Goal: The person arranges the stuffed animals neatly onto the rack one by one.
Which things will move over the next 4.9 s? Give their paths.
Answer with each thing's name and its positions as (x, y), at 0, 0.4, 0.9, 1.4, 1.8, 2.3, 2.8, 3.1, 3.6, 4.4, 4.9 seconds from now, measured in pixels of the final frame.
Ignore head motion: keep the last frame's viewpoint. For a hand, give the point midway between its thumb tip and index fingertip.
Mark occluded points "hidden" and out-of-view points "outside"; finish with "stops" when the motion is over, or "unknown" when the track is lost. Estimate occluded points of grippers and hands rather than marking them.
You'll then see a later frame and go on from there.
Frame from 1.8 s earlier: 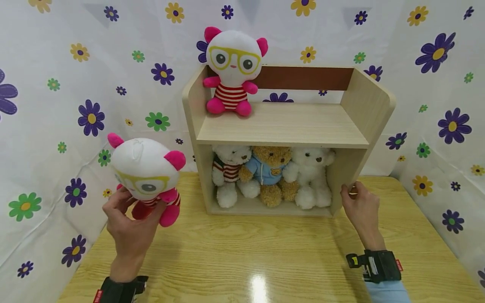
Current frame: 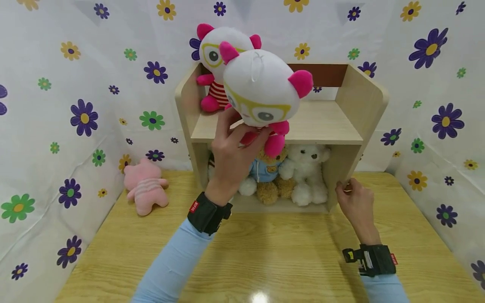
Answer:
pink and white plush panda with yellow glasses: (260, 99) (272, 86) (282, 79) (281, 72) (280, 71) stops
left hand: (256, 132) (264, 119) (270, 110) (272, 108) (272, 106) (276, 106) (281, 114) (282, 115) (287, 118) (304, 154) (292, 200)

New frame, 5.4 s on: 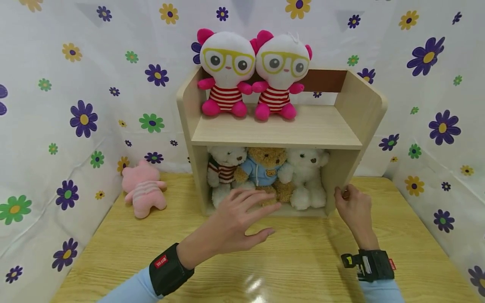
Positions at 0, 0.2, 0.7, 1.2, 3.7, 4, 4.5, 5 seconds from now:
pink plush hippo with striped belly: (145, 188) (145, 188) (145, 188) (145, 188) (150, 203) (153, 203) (148, 204) (144, 198)
left hand: (268, 214) (256, 213) (221, 211) (181, 204) (127, 198) (145, 201) (146, 208) unknown

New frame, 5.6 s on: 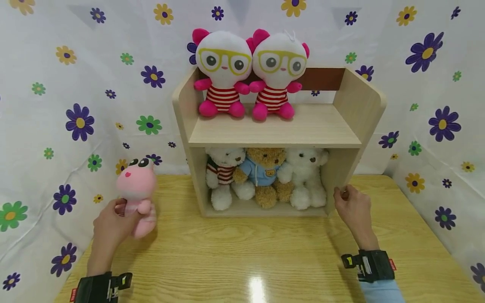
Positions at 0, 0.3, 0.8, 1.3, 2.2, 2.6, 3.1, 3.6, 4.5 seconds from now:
pink plush hippo with striped belly: (138, 194) (127, 176) (153, 169) (221, 159) (307, 98) (335, 97) (326, 89) (332, 85) (330, 79)
left hand: (134, 202) (128, 189) (152, 186) (212, 175) (288, 135) (310, 131) (319, 140) (325, 134) (337, 133)

